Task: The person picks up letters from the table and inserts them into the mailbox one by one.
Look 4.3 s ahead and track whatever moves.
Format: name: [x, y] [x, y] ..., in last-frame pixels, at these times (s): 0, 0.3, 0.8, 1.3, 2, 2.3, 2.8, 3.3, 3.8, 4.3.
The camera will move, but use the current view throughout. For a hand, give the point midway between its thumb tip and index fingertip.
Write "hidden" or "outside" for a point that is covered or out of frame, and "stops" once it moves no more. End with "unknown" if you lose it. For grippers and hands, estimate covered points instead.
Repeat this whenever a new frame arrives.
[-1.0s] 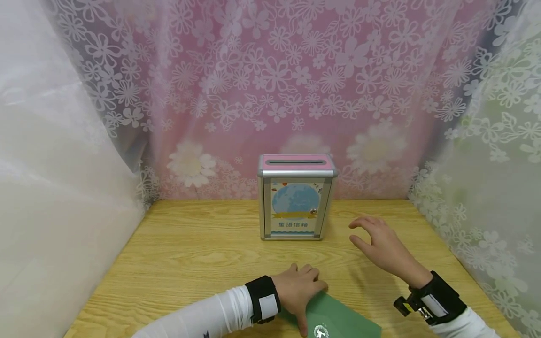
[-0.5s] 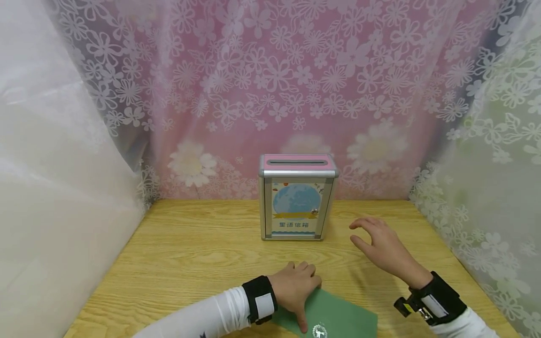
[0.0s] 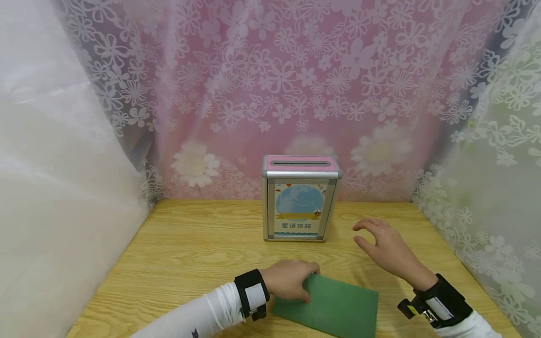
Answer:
green envelope: [328, 304] [328, 277] [321, 216] [326, 198] [332, 142] [326, 121] [313, 125] [307, 139] [302, 149] [305, 155]
left hand: [319, 289] [314, 268] [304, 222] [306, 207] [304, 161] [300, 143] [293, 143] [285, 127] [287, 125] [293, 145]
right hand: [356, 234] [361, 232] [348, 237] [344, 220] [349, 155] [344, 131] [332, 132] [326, 143] [322, 147] [323, 146]

